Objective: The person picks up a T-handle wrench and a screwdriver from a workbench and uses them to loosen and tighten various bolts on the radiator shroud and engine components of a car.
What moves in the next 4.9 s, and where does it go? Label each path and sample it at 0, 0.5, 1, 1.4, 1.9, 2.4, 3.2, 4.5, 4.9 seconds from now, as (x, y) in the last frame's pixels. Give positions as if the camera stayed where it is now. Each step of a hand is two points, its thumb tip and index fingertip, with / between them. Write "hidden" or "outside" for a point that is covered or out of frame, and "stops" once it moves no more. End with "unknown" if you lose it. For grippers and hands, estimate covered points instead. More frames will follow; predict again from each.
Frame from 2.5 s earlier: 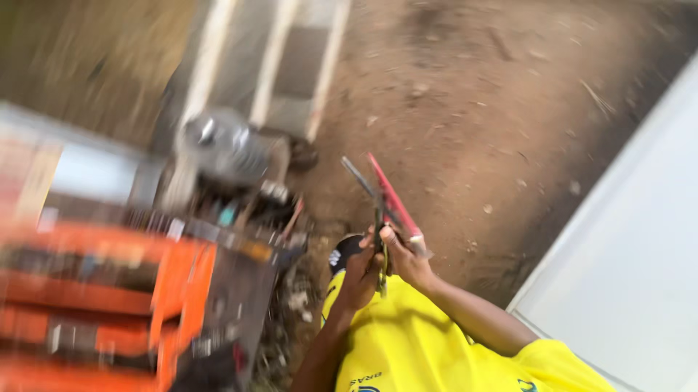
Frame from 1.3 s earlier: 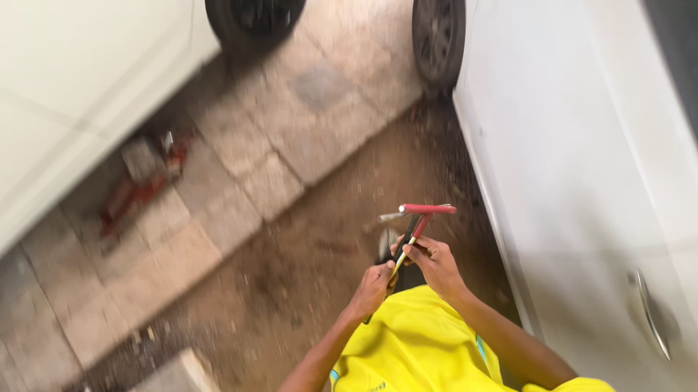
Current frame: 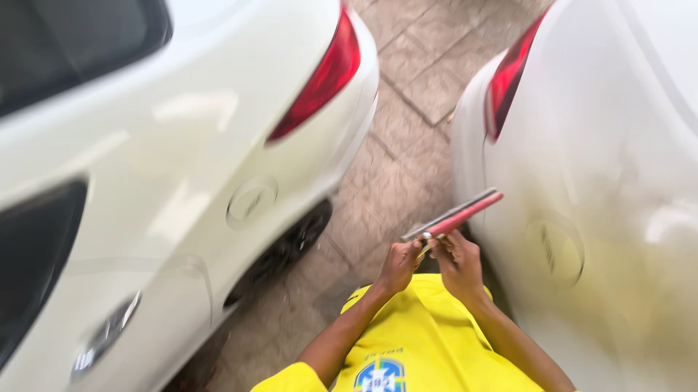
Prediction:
red T-handle wrench: (445, 226) outside outside outside outside outside outside outside outside
dark metal T-handle wrench: (433, 225) outside outside outside outside outside outside outside outside
left hand: (416, 241)/(417, 259) (420, 20)/(434, 41) outside outside outside outside outside outside outside
right hand: (432, 240)/(430, 232) outside outside outside outside outside outside outside outside

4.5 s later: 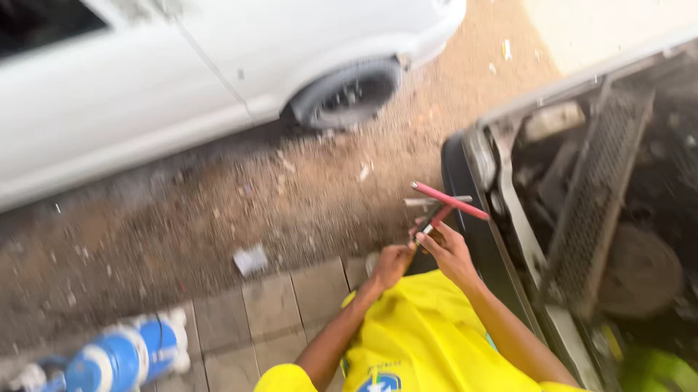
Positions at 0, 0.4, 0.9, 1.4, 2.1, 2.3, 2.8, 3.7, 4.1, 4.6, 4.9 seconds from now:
red T-handle wrench: (443, 212) (442, 101) outside outside outside outside outside outside outside outside outside
dark metal T-handle wrench: (428, 218) (429, 105) outside outside outside outside outside outside outside outside outside
left hand: (413, 247)/(406, 267) (412, 134)/(403, 155) (473, 6)/(465, 26) outside outside outside outside outside outside outside outside
right hand: (420, 237)/(417, 226) (427, 133)/(426, 129) outside outside outside outside outside outside outside outside outside

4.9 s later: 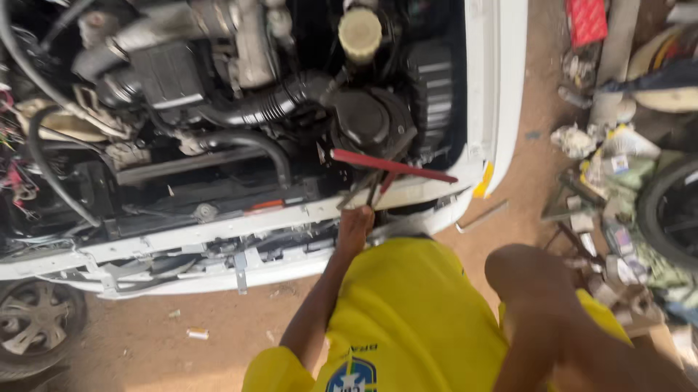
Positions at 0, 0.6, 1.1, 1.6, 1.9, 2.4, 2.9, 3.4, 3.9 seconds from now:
red T-handle wrench: (388, 180) (422, 183) (466, 213) (463, 228) (456, 255) (445, 295) (539, 209) (549, 177) (552, 177)
dark metal T-handle wrench: (372, 192) (396, 197) (348, 183) (250, 195) (254, 195) (261, 198) stops
left hand: (365, 206)/(364, 227) (380, 214)/(376, 225) (339, 207)/(334, 194) (243, 205)/(242, 196) (248, 201)/(247, 193) (254, 201)/(254, 196) (277, 195)/(267, 186) (348, 212)/(340, 201) (416, 190)/(417, 180)
right hand: (444, 326)/(437, 255) (422, 196)/(430, 188) (486, 210)/(486, 203) (490, 229)/(490, 220) (480, 257)/(483, 247) (461, 299)/(468, 292) (554, 219)/(565, 225) (563, 180)/(573, 185) (561, 181)/(579, 181)

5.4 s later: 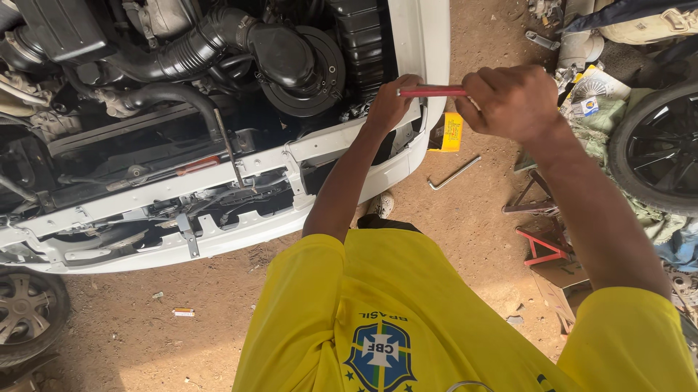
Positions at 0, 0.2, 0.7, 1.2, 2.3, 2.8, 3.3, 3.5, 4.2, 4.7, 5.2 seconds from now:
red T-handle wrench: (447, 91) (420, 100) (411, 110) (463, 91) (463, 94) (464, 94) (457, 98) (450, 96) (451, 96) (456, 89) (458, 89)
left hand: (416, 94)/(421, 82) (414, 93)/(417, 83) (414, 105)/(414, 93) (422, 93)/(419, 83) (421, 93)/(418, 81) (420, 94)/(417, 81) (419, 94)/(417, 81) (420, 93)/(417, 83) (440, 71)/(425, 93) (427, 63)/(427, 79) (423, 66)/(424, 80)
right hand: (460, 91)/(480, 91) (422, 96)/(429, 88) (387, 118)/(385, 105) (450, 78)/(519, 29) (461, 67)/(489, 41) (462, 81)/(487, 46) (460, 71)/(471, 58) (444, 72)/(462, 66) (447, 76)/(467, 57) (450, 83)/(473, 55) (453, 82)/(472, 48)

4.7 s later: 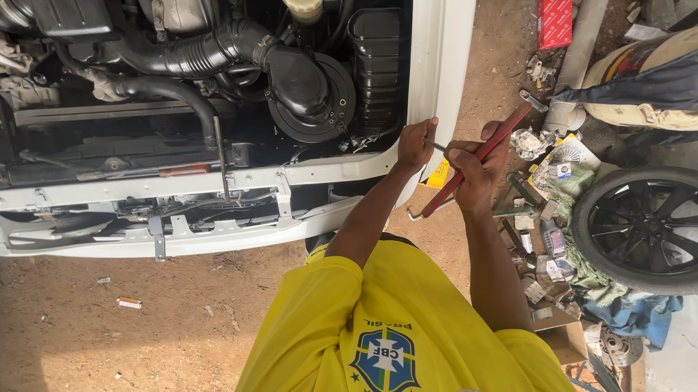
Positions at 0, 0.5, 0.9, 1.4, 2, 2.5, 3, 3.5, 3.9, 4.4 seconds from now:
red T-handle wrench: (460, 155) (462, 154) (474, 147) (466, 160) (472, 162) (380, 228) (306, 255) (296, 250) (282, 222) (269, 203)
left hand: (436, 119)/(432, 132) (431, 120)/(429, 131) (437, 120)/(436, 121) (443, 123)/(438, 126) (445, 127)/(437, 134) (342, 162)/(324, 162) (298, 189)/(282, 183) (297, 185)/(279, 173) (267, 169)/(251, 160) (259, 159)/(248, 152)
right hand: (459, 155)/(485, 134) (462, 156)/(486, 129) (469, 151)/(479, 129) (469, 160)/(474, 144) (475, 163)/(478, 158) (377, 259)/(387, 255) (263, 294)/(281, 288) (247, 282)/(265, 281) (228, 251)/(240, 239) (212, 230)/(225, 223)

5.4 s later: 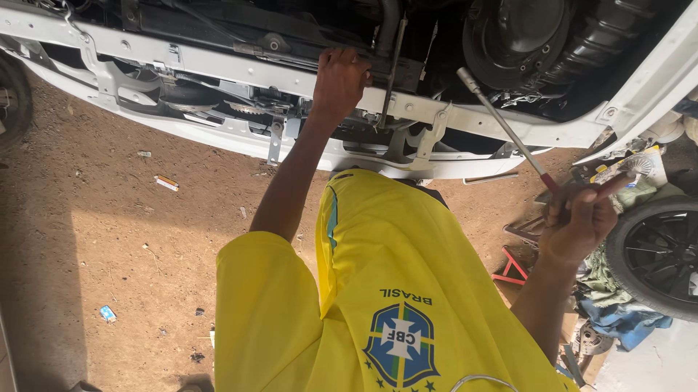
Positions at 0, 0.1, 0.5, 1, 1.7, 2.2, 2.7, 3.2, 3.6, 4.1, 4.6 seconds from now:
red T-handle wrench: (544, 176) (542, 183) (533, 190) (476, 156) (607, 86) (580, 87) (578, 102) (590, 104) (595, 111) stops
dark metal T-handle wrench: (344, 63) (344, 59) (348, 34) (295, 65) (269, 137) (331, 160) (371, 149) (397, 142) (511, 102) (469, 66) (454, 64)
left hand: (365, 75)/(368, 69) (365, 72)/(368, 69) (364, 34)/(381, 27) (335, 55)/(348, 39) (300, 108)/(305, 99) (366, 133)/(372, 123) (414, 125)/(419, 115) (444, 120)/(446, 112) (514, 94)/(514, 94) (421, 82)/(426, 65) (422, 82)/(425, 69)
right hand: (591, 189)/(566, 211) (586, 199)/(557, 219) (578, 212)/(551, 222) (531, 147)/(514, 165) (558, 97)/(573, 107) (541, 114)/(547, 111) (547, 134)/(546, 125) (547, 133)/(571, 114) (528, 72)/(560, 30) (482, 41)/(485, 16) (465, 14)/outside

